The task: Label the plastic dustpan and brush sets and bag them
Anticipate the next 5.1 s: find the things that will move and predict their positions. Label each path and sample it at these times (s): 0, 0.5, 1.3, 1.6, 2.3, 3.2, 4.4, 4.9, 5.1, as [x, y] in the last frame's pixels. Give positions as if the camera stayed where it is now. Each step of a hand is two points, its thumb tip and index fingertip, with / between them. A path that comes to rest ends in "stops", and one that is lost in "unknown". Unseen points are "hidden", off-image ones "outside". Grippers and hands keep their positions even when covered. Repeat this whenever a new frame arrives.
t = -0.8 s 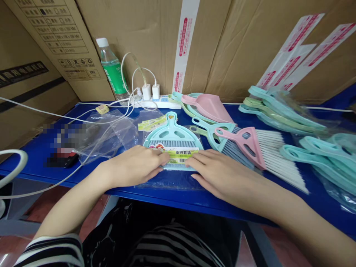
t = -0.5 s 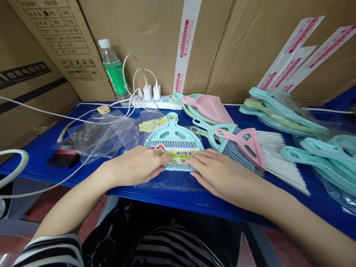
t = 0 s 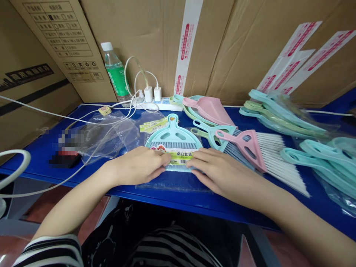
left hand: [161, 169]/[160, 170] [161, 168]/[160, 170] [163, 166]/[166, 166] [162, 167]/[170, 165] [139, 135]/[138, 136] [137, 193]/[159, 186] [152, 187]/[164, 181] [160, 155]/[160, 161] [159, 156]/[159, 160]
right hand: [192, 168]/[188, 173] [191, 170]/[180, 168] [181, 173]/[173, 167] [184, 172]/[174, 169] [192, 177]/[180, 166] [220, 179]/[194, 174] [203, 165]/[209, 174] [202, 159]/[202, 168] [202, 159]/[199, 166]

